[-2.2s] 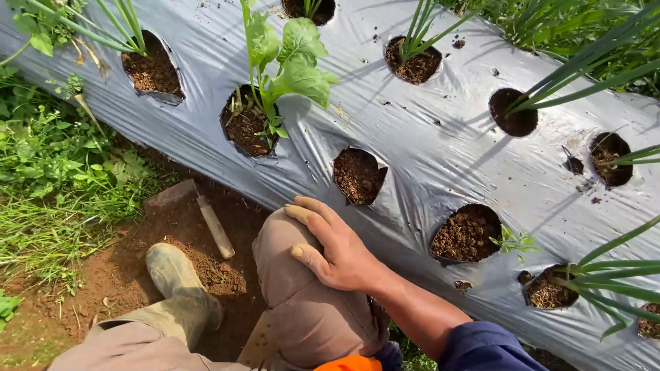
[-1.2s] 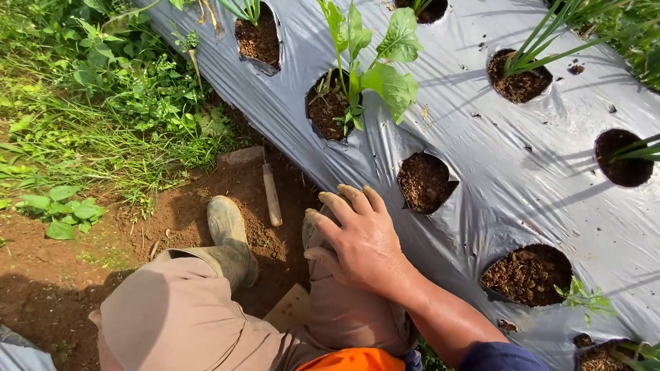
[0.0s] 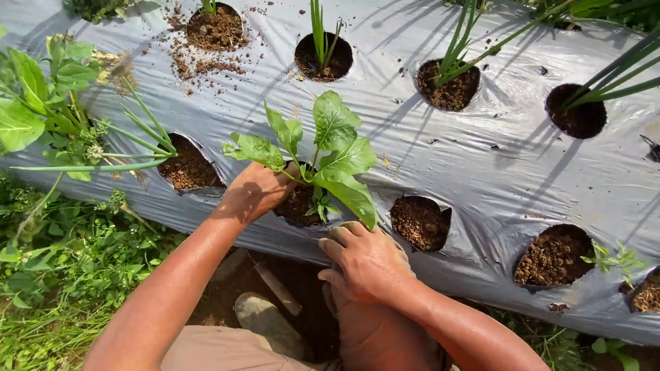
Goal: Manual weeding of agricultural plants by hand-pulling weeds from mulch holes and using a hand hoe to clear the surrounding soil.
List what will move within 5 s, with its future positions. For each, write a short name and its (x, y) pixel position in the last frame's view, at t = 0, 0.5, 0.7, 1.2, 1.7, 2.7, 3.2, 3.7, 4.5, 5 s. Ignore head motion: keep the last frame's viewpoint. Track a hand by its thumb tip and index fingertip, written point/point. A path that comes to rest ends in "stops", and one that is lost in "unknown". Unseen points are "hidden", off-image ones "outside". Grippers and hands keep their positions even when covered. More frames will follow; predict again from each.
left hand: (273, 184)/(296, 174) (279, 175)/(271, 178) (279, 178)/(269, 164) (285, 184)/(283, 178) (289, 181)/(285, 183) (277, 178)/(273, 181) (298, 201)/(297, 194) (282, 200)/(281, 197) (283, 177)/(269, 183) (287, 179)/(281, 191)
right hand: (320, 276)/(325, 245) (348, 267)/(353, 242) (324, 263)/(323, 246) (296, 211)/(293, 203) (308, 206)/(304, 195) (313, 205)/(310, 193) (317, 204)/(311, 194) (318, 203)/(315, 193) (325, 202)/(308, 183) (321, 203)/(305, 182)

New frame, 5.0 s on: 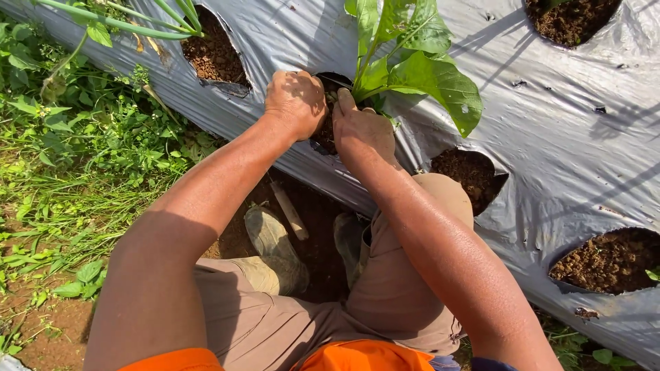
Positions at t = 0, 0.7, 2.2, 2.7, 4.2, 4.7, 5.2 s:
hand hoe with wooden handle: (276, 189) (276, 189) (264, 189) (257, 196) (332, 158) (336, 156) (335, 163)
small clump of weed stems: hidden (321, 93) (266, 105) stops
left hand: (317, 94)/(308, 107) (322, 97)/(314, 108) (208, 175)/(210, 138) (169, 161)/(164, 133) (292, 124)/(302, 100) (271, 101)/(272, 82) (271, 101)/(269, 82)
right hand: (349, 131)/(338, 102) (347, 129)/(338, 103) (267, 214)/(279, 195) (251, 218)/(265, 213) (303, 156)/(312, 156) (295, 150)/(306, 157) (306, 167)/(315, 176)

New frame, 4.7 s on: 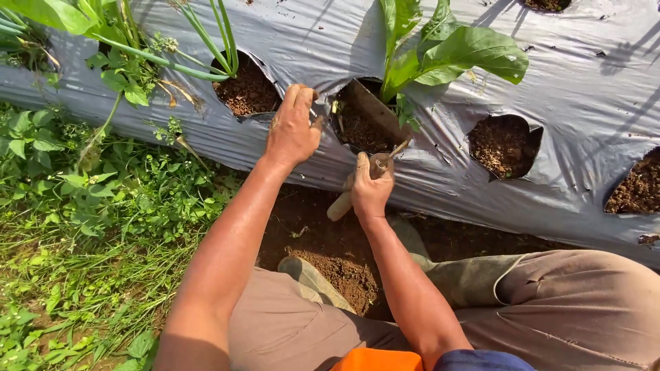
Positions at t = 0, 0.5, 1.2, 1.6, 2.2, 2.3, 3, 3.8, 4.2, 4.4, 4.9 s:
hand hoe with wooden handle: (386, 157) (388, 162) (391, 162) (388, 232) (344, 222) stops
small clump of weed stems: (336, 108) (336, 108) (336, 108) (343, 124) (323, 121) (333, 128) (463, 158) (653, 302) outside hidden hidden
left hand: (317, 122)/(316, 104) (313, 123)/(310, 106) (329, 134)/(324, 112) (327, 119)/(332, 113) (320, 136)/(319, 119) (328, 142)/(327, 125) (412, 170)/(425, 144) (524, 269)/(543, 209) (385, 288)/(404, 247) unknown
right hand: (349, 160)/(358, 164) (365, 171)/(375, 177) (364, 167)/(372, 176) (368, 249)/(376, 253) (358, 185)/(362, 181) (373, 159)/(378, 153) (422, 163)/(424, 135) (587, 296)/(594, 277) (627, 337)/(642, 334) (628, 310)/(652, 310) (580, 277)/(593, 270)

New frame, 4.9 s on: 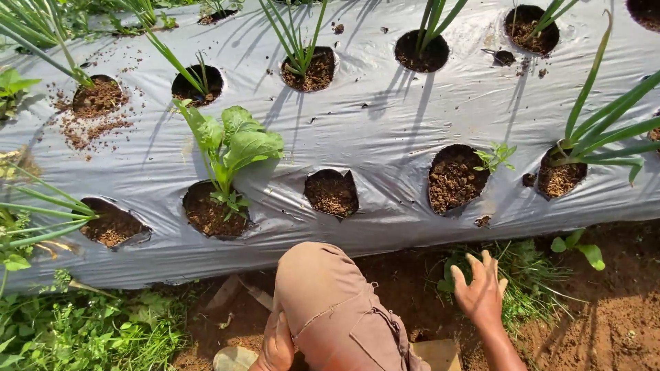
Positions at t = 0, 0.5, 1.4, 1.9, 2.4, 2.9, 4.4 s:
hand hoe with wooden handle: (254, 293) (254, 293) (254, 293) (254, 293) (242, 305) (246, 311) (214, 312)
left hand: (281, 311)/(279, 282) (343, 339)/(325, 311) (279, 315)/(271, 314) (273, 303)/(264, 307) (278, 311)/(260, 310) (263, 307)/(251, 320) (164, 221)/(166, 182)
right hand: (454, 267)/(468, 255) (291, 289)/(288, 256) (275, 305)/(271, 280) (260, 324)/(257, 303) (265, 327)/(265, 305) (268, 332)/(265, 309) (181, 224)/(187, 208)

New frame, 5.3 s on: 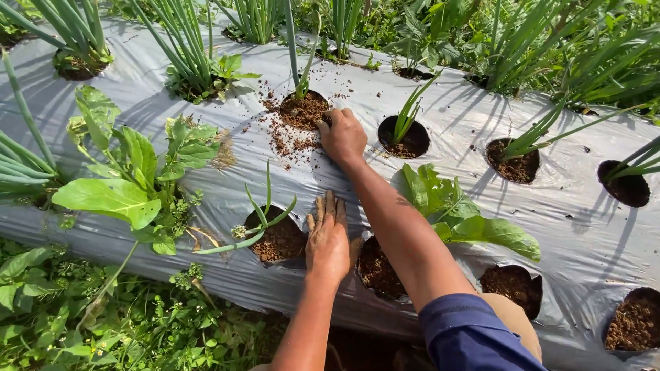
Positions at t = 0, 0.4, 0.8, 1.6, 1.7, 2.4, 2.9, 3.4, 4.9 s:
left hand: (355, 238)/(342, 213) (379, 234)/(344, 219) (377, 232)/(343, 199) (376, 235)/(343, 210) (374, 238)/(343, 212) (378, 239)/(345, 215) (379, 236)/(342, 208) (356, 237)/(331, 193) (335, 240)/(332, 206)
right hand: (320, 122)/(326, 115) (330, 113)/(330, 110) (327, 108)/(325, 107) (315, 115)/(320, 114) (316, 116)/(321, 116) (321, 110)/(322, 113) (320, 111)/(322, 112) (322, 108)/(324, 112) (320, 106)/(319, 103)

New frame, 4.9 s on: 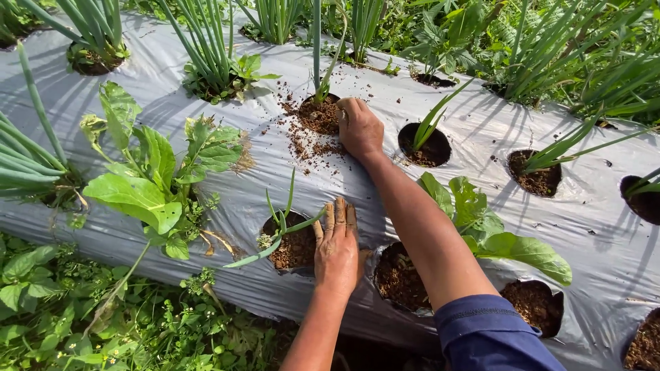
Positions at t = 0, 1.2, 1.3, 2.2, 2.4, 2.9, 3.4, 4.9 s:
left hand: (352, 248)/(350, 213) (376, 253)/(356, 222) (375, 249)/(358, 220) outside/(405, 344) outside/(430, 365) outside outside outside
right hand: (339, 109)/(338, 106) (324, 117)/(328, 120) (320, 119)/(324, 123) (398, 296)/(394, 294) (527, 321)/(519, 315) outside outside outside

